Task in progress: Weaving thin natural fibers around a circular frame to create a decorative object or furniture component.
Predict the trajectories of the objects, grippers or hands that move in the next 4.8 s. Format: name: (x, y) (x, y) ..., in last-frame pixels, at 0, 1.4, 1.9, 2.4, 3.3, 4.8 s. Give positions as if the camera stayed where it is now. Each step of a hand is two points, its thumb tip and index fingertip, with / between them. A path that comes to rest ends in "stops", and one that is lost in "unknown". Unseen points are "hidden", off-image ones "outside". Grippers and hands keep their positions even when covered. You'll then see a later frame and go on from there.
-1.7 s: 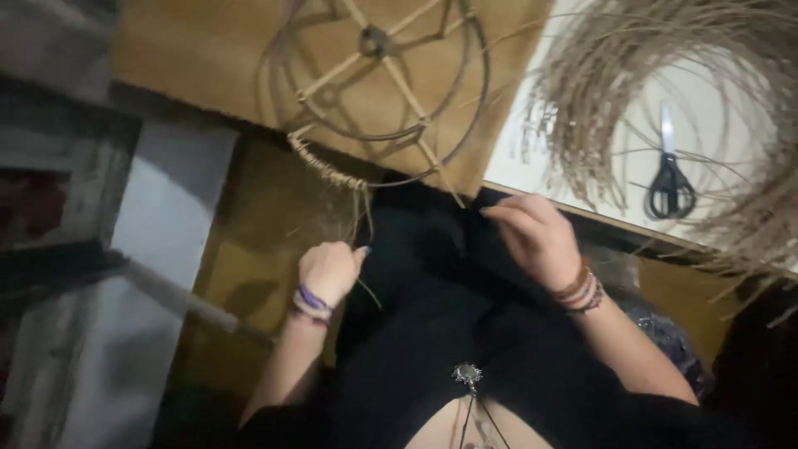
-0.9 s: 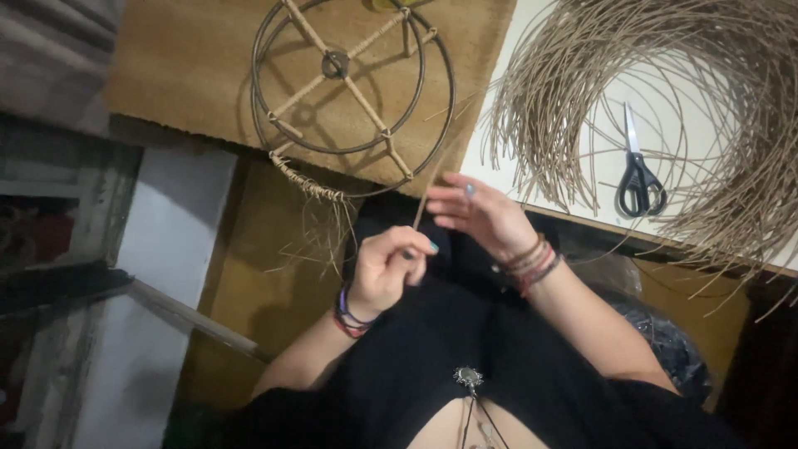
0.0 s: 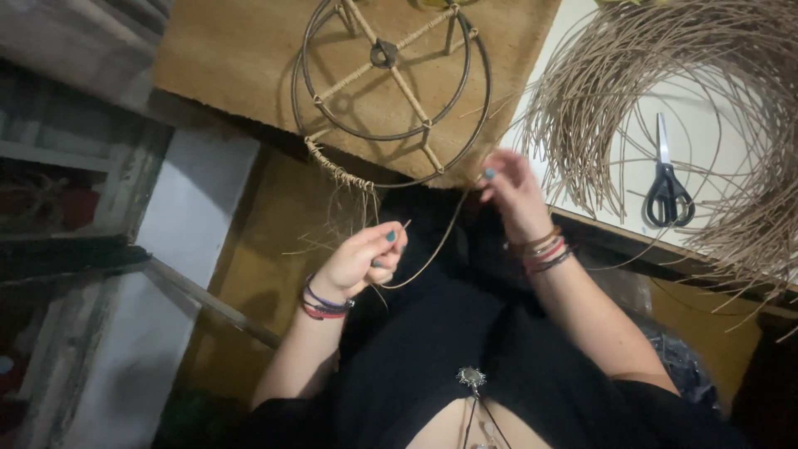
thin tan fiber strand: (436, 253) (471, 231) (517, 265) (517, 267) (503, 263) (497, 207)
left hand: (395, 234)/(397, 248) (448, 200)/(467, 192) (488, 254)/(494, 275) (396, 212)/(406, 232) (485, 212)/(505, 207) (442, 163)/(457, 158)
right hand: (488, 172)/(495, 152) (487, 249)/(482, 251) (552, 209)/(548, 209) (618, 234)/(603, 239) (551, 227)/(528, 230) (547, 231)/(529, 234)

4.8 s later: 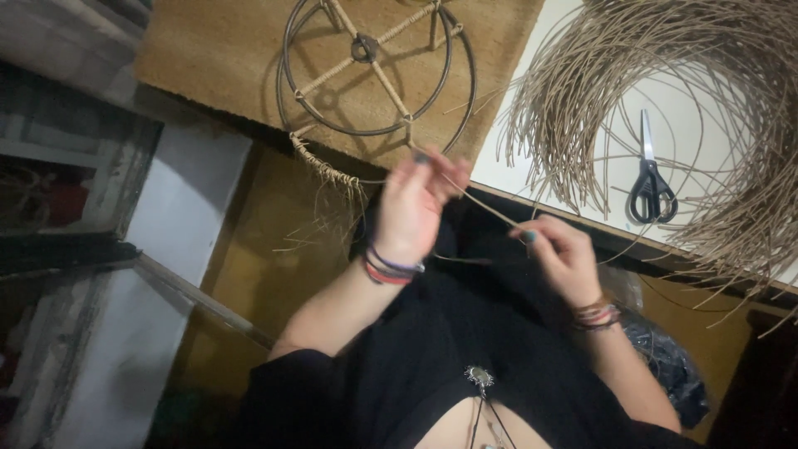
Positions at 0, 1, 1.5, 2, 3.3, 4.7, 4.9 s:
thin tan fiber strand: (480, 203) (403, 301) (367, 257) (379, 250) (388, 219) (389, 208) (391, 236)
left hand: (425, 159)/(439, 154) (338, 215)/(388, 202) (390, 192)/(391, 183) (403, 204)/(410, 205) (370, 225)/(365, 171) (385, 208)/(381, 218) (377, 238)/(391, 233)
right hand: (529, 227)/(512, 230) (489, 237)/(469, 239) (387, 180)/(385, 171) (419, 222)/(411, 212) (406, 200)/(398, 202) (403, 220)/(387, 213) (397, 217)/(387, 219)

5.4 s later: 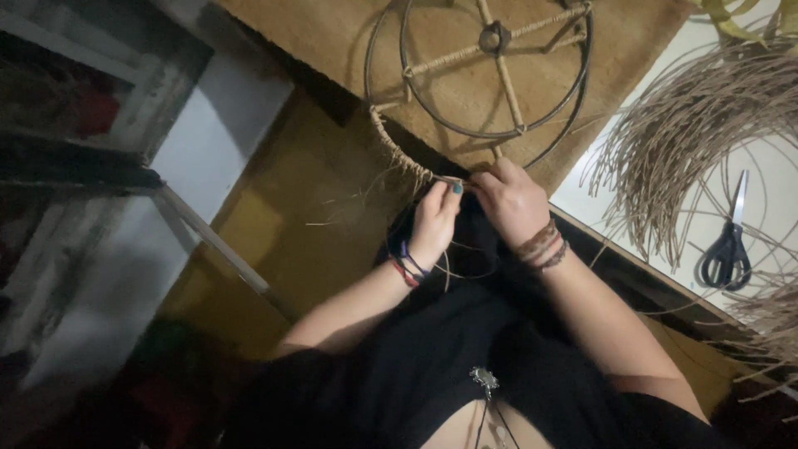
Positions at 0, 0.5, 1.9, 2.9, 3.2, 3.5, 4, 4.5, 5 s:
thin tan fiber strand: (449, 231) (454, 233) (398, 201) hidden hidden hidden hidden hidden hidden
thin tan fiber strand: hidden hidden hidden hidden hidden hidden hidden (665, 311) (700, 329)
left hand: (456, 185)/(460, 188) (451, 193)/(457, 187) (379, 209)/(372, 198) (587, 230)/(602, 229) (620, 245)/(628, 222) (640, 168)/(650, 156) (611, 147)/(622, 139) (675, 290)/(680, 292) (680, 327)/(721, 348)
right hand: (473, 188)/(476, 179) (470, 189)/(474, 184) (433, 189)/(434, 176) (679, 246)/(681, 230) (700, 282)/(701, 268) (698, 278)/(698, 268) (684, 268)/(684, 259) (781, 201)/(785, 195) (790, 285)/(781, 273)

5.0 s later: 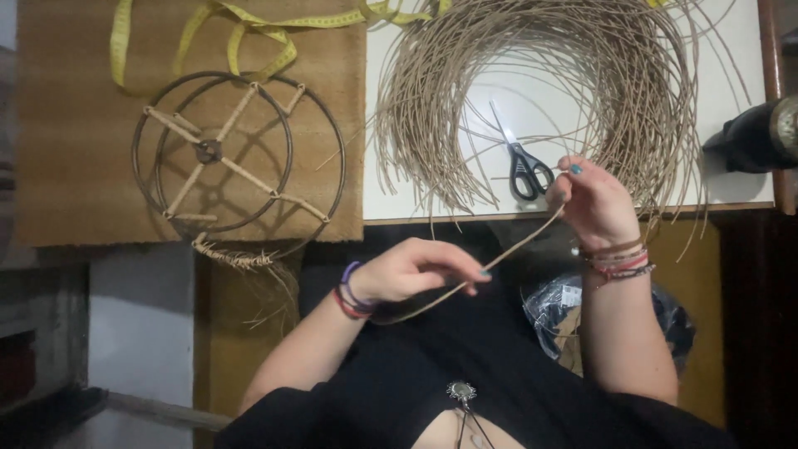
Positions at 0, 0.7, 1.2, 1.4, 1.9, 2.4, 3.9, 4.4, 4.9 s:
thin tan fiber strand: (505, 254) (434, 275) (426, 323) (410, 268) (394, 257) (389, 255) (273, 257) (283, 257) (323, 271)
left hand: (453, 276)/(481, 276) (260, 240)/(292, 249) (361, 222)/(377, 236) (370, 218)/(387, 236) (351, 223)/(370, 214) (361, 225)/(382, 217) (312, 279)/(292, 253) (312, 272)/(275, 250) (326, 294)/(327, 295)
right hand: (568, 167)/(558, 162) (590, 200)/(579, 204) (475, 256)/(458, 256) (439, 279)/(428, 276) (430, 255)/(424, 258) (404, 268)/(403, 276) (306, 241)/(307, 235) (295, 250)/(300, 244) (329, 269)/(316, 267)

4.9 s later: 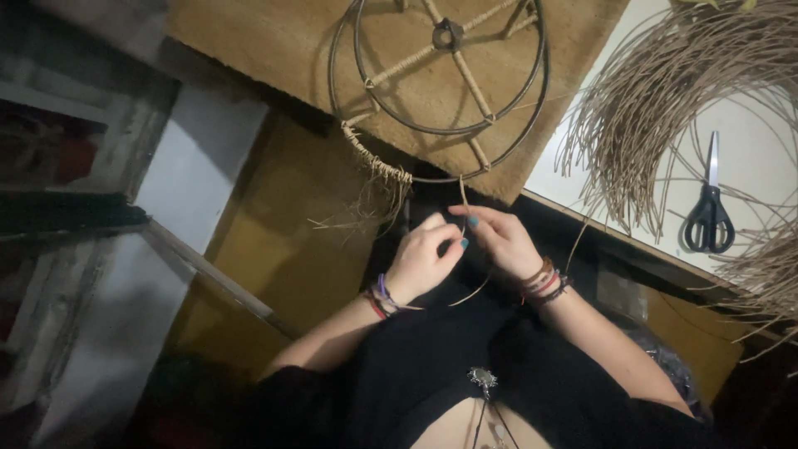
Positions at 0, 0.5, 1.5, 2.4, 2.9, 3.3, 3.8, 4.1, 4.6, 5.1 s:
thin tan fiber strand: (465, 218) (471, 194) (453, 201) (442, 184) (441, 230) (433, 208) (400, 205) (364, 203) hidden hidden
left hand: (461, 243)/(460, 244) (474, 172)/(473, 160) (453, 189)/(459, 189) (417, 153)/(427, 155) (423, 208)/(441, 185) (442, 187)/(444, 189) (401, 196)/(409, 192) (352, 203)/(365, 196) (471, 198)/(475, 172) (431, 180)/(439, 176)
right hand: (470, 219)/(455, 210) (483, 199)/(478, 192) (463, 200)/(454, 201) (462, 217)/(457, 211) (442, 225)/(446, 235) (459, 184)/(458, 173) (455, 178)/(457, 175) (453, 179)/(457, 176) (482, 187)/(483, 161) (528, 181)/(530, 144)

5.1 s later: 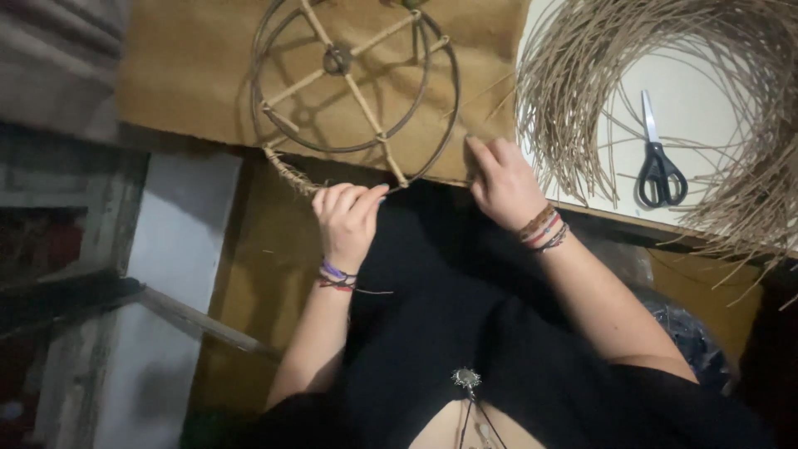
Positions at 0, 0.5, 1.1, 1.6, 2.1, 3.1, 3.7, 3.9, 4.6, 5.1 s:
round metal wire frame with wrapped spokes: (349, 80) (360, 76) (365, 85) stops
thin tan fiber strand: hidden hidden hidden hidden hidden (555, 249) (559, 225) (547, 220) (488, 199) (464, 223)
left hand: (381, 196)/(386, 190) (404, 192)/(405, 187) (490, 212)/(502, 203) (571, 173)/(585, 170) (581, 158)/(597, 158) (465, 149)/(484, 156) (531, 188)/(549, 174) (541, 196)/(562, 189) (434, 138)/(449, 139) (380, 201)/(421, 190)
right hand: (477, 176)/(468, 140) (483, 180)/(477, 137) (570, 177)/(557, 159) (658, 41)/(625, 17) (633, 25)/(620, 28) (635, 206)/(617, 213) (567, 239)/(554, 236) (557, 243)/(543, 243) (548, 258)/(535, 262) (550, 254)/(540, 260)

